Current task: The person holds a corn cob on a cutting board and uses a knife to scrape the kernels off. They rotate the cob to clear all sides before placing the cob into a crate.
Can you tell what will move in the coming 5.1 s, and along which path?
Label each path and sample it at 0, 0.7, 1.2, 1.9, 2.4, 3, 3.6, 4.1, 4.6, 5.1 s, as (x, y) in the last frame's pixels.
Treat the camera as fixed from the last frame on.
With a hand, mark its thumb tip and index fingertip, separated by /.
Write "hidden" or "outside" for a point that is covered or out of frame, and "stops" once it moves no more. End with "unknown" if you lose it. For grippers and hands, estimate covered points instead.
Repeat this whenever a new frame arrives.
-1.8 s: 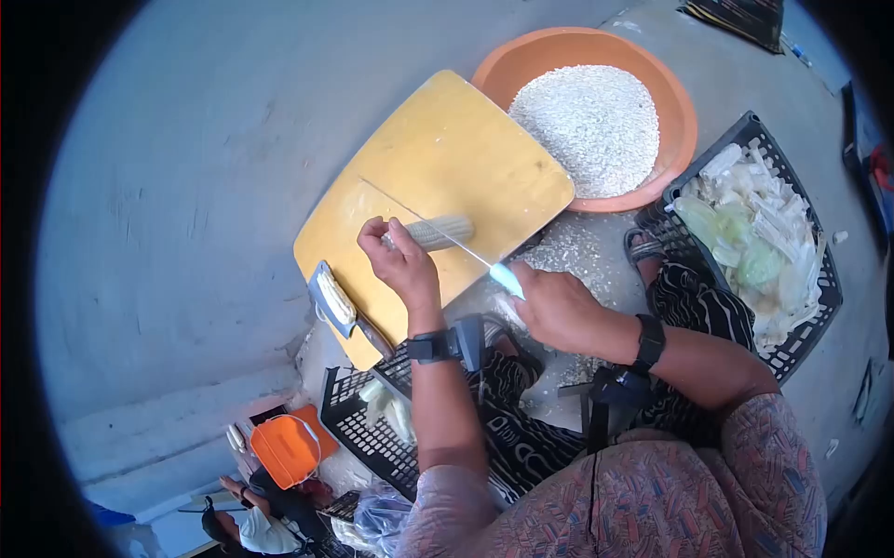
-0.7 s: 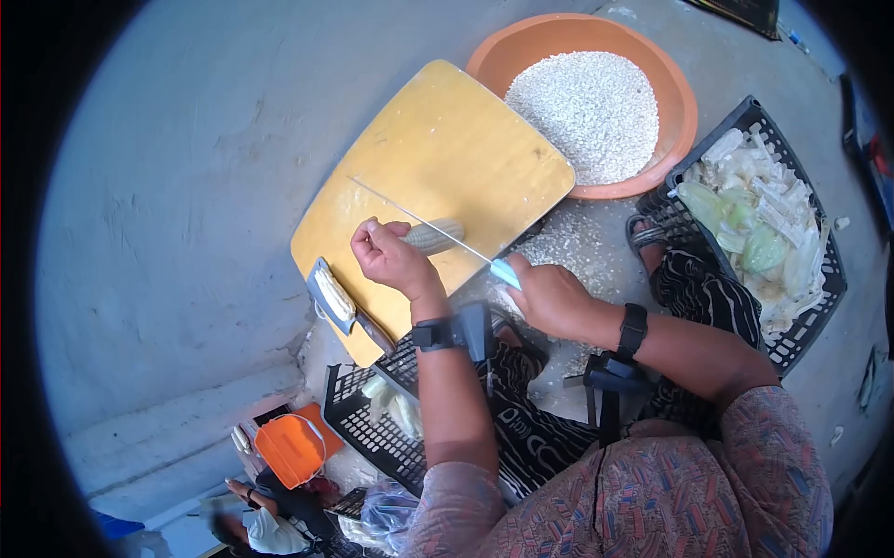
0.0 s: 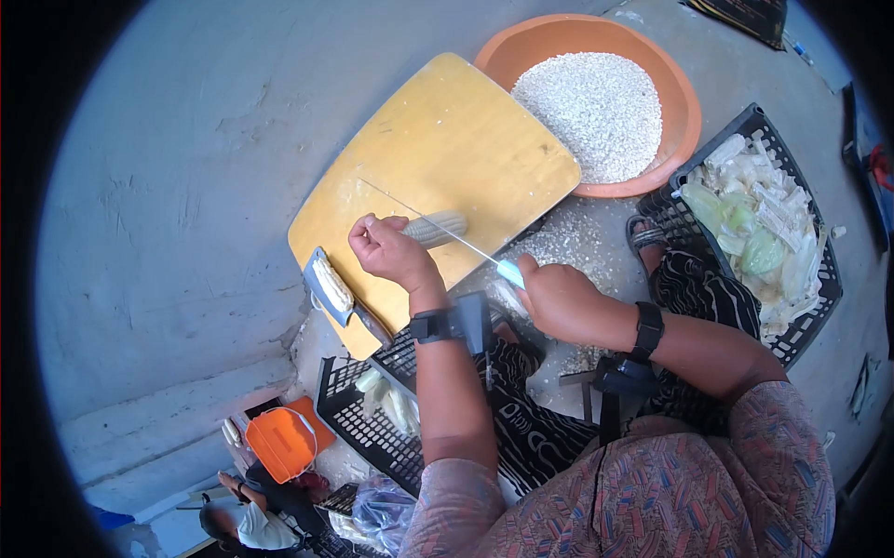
white corn cob: (426, 232) (435, 220) (421, 225) (425, 210) (432, 203) (413, 212) (421, 211) (419, 206) (426, 196) (428, 194)
long knife with light blue handle: (455, 239) (458, 223) (443, 226) (457, 216) (449, 196) (437, 215) (431, 205) (441, 209) (431, 189) (443, 195)
left hand: (371, 218)/(375, 217) (380, 198)/(386, 198) (363, 211)/(369, 209) (373, 185)/(380, 187) (386, 176)/(390, 178) (358, 201)/(362, 200) (372, 195)/(373, 197) (374, 193)/(379, 193) (392, 177)/(395, 181) (390, 174)/(393, 177)
right hand: (524, 295)/(533, 277) (517, 277)/(526, 260) (520, 276)/(515, 258) (530, 271)/(534, 253) (509, 235)/(505, 226) (505, 267)/(512, 256) (502, 257)/(498, 242) (514, 261)/(511, 246) (493, 235)/(492, 225) (505, 243)/(503, 231)

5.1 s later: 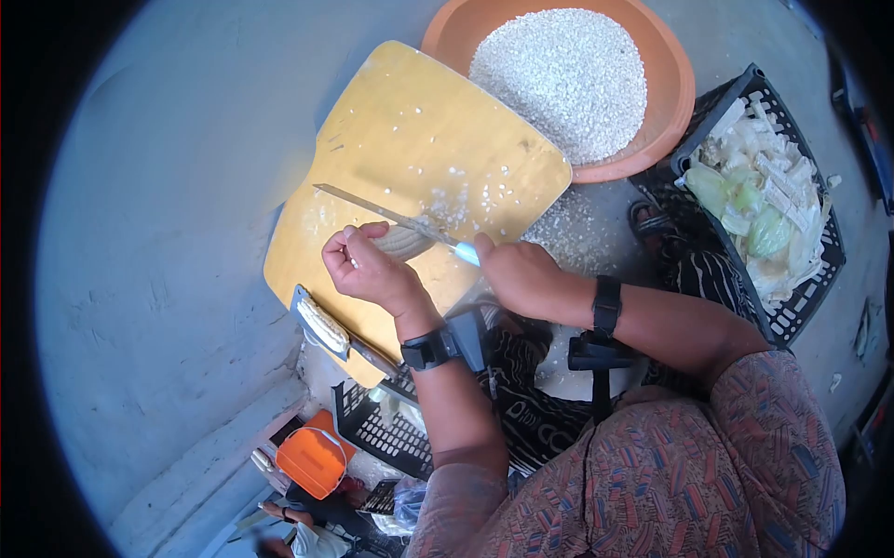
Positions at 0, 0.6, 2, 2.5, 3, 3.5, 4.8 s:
long knife with light blue handle: (416, 227) (402, 214) (402, 221) (412, 229) (413, 230) (403, 226) (413, 246)
left hand: (351, 229)/(355, 233) (351, 238)/(340, 240) (350, 241)/(355, 246) (340, 249)/(340, 252) (343, 252)/(345, 256) (341, 251)/(346, 256) (334, 256)/(325, 253)
right hand: (497, 272)/(492, 256) (478, 257)/(474, 244) (472, 259)/(469, 247) (488, 272)/(486, 258) (488, 276)/(486, 262) (474, 265)/(471, 250) (486, 299)/(496, 279)

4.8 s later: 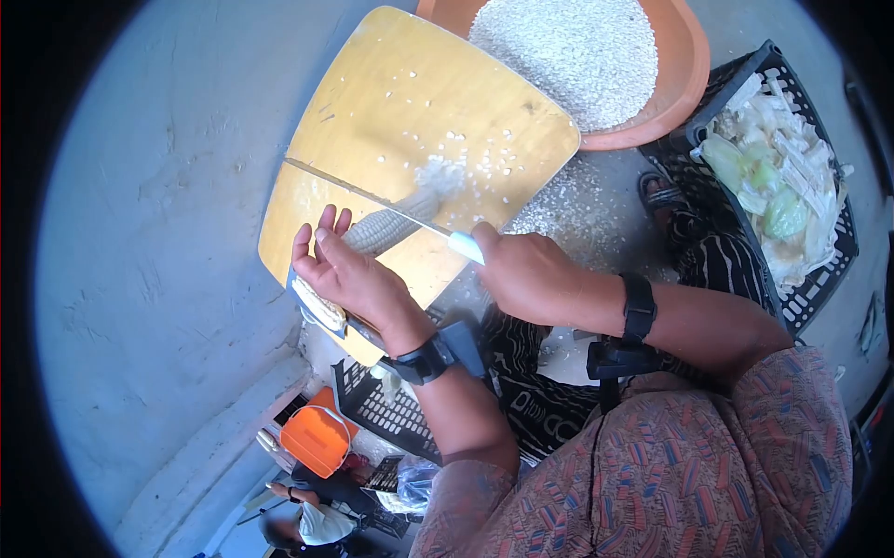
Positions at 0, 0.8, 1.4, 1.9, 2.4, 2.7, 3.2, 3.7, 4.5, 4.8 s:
white corn cob: (381, 229) (394, 228) (406, 231) (383, 240) (392, 235) (398, 235) (392, 235) (381, 236) (384, 227) (390, 223)
long knife with light blue handle: (407, 216) (403, 196) (414, 191) (405, 214) (404, 198) (408, 199) (412, 188) (400, 226) (401, 219) (393, 205)
left hand: (320, 231)/(311, 228) (349, 222)/(336, 215) (346, 226)/(343, 228) (318, 245)/(322, 248) (334, 235)/(329, 236) (335, 236)/(331, 238) (327, 246)/(328, 248) (323, 252)/(320, 253) (329, 232)/(328, 225) (339, 222)/(341, 219)
right hand: (487, 273)/(498, 251) (481, 243)/(484, 231) (489, 244)/(490, 227) (486, 272)/(496, 251) (479, 241)/(478, 229) (480, 242)/(477, 230) (479, 236)/(481, 224) (487, 279)/(494, 259) (493, 272)/(495, 252) (478, 245)/(473, 230)

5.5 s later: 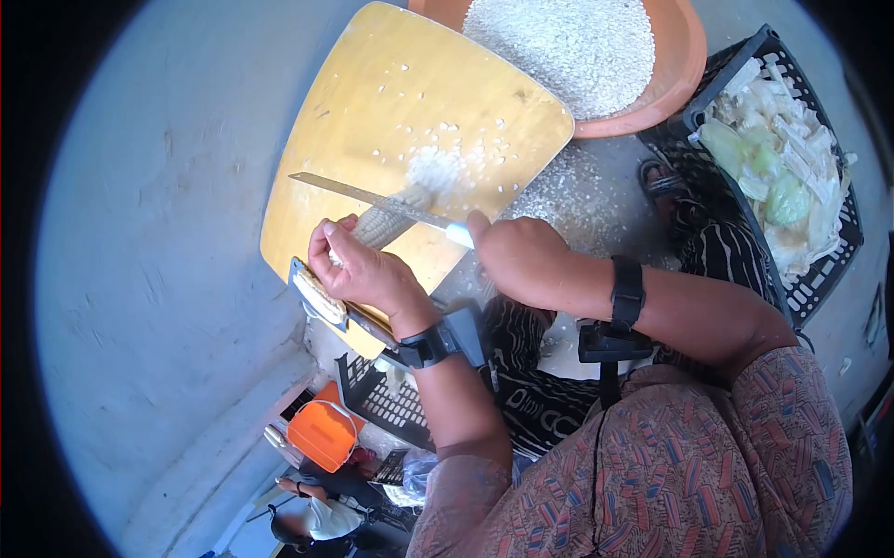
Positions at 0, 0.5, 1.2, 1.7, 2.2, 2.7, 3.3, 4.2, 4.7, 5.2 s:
white corn cob: (383, 225) (381, 223) (400, 233) (386, 247) (380, 251) (378, 257) (385, 254) (404, 247) (402, 242) (411, 233)
left hand: (324, 230)/(328, 228) (332, 228)/(335, 224) (349, 234)/(347, 232) (342, 253)/(338, 248) (345, 248)/(345, 245) (334, 263)/(336, 261) (335, 274)/(336, 269) (371, 247)/(372, 245) (370, 246)/(373, 245) (380, 239)/(381, 238)
right hand: (496, 256)/(491, 237) (482, 241)/(473, 220) (496, 253)/(490, 233) (500, 255)/(493, 235) (486, 238)/(483, 224) (503, 257)/(495, 244) (472, 234)/(474, 220) (484, 263)/(478, 231) (494, 257)/(488, 231) (484, 240)/(479, 222)

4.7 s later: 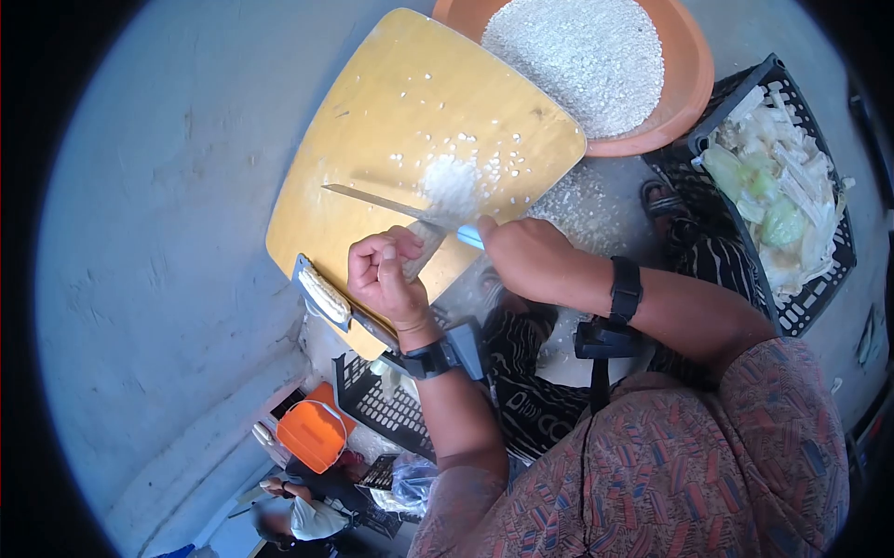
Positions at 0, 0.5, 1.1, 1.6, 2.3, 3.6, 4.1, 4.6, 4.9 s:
white corn cob: (422, 244) (431, 235) (402, 244) (401, 243) (409, 238) (397, 241) (400, 241) stops
long knife with light blue handle: (423, 215) (427, 208) (417, 200) (420, 239) (399, 213) (409, 222) (416, 218) stops
left hand: (391, 245)/(393, 244) (401, 239)/(402, 239) (349, 258)/(351, 253) (368, 246)/(359, 239) (385, 236)/(381, 233) (358, 247)/(358, 244) (366, 244)/(364, 241) (360, 254)/(356, 251) (365, 256)/(364, 250)
right hand: (505, 265)/(500, 239) (496, 248)/(492, 231) (490, 253)/(485, 234) (506, 288)/(509, 266) (475, 248)/(471, 233) (483, 255)/(481, 243) (491, 256)/(487, 246) (488, 255)/(483, 245) (483, 247)/(483, 241)

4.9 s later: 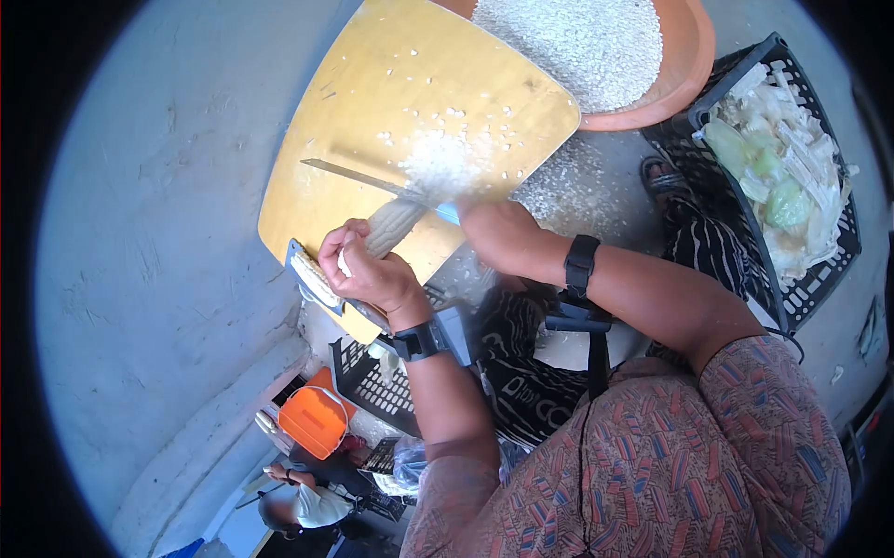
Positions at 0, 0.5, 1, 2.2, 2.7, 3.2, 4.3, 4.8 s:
white corn cob: (387, 227) (397, 233) (389, 239) (375, 236) (382, 231) (383, 231) (405, 221) (393, 227)
long knife with light blue handle: (402, 191) (409, 189) (400, 206) (403, 224) (388, 208) (410, 213) (435, 206) (432, 202)
left hand: (349, 237)/(347, 232) (367, 240)/(362, 235) (373, 256)/(357, 245) (330, 237)/(326, 231) (344, 232)/(336, 221) (345, 229)/(336, 216) (368, 214)/(362, 201) (352, 230)/(338, 217)
right hand: (473, 224)/(473, 218) (483, 221)/(478, 216) (486, 251)/(478, 226) (492, 274)/(499, 251) (481, 251)/(471, 228) (508, 264)/(498, 239) (519, 259)/(515, 236) (516, 253)/(509, 237)

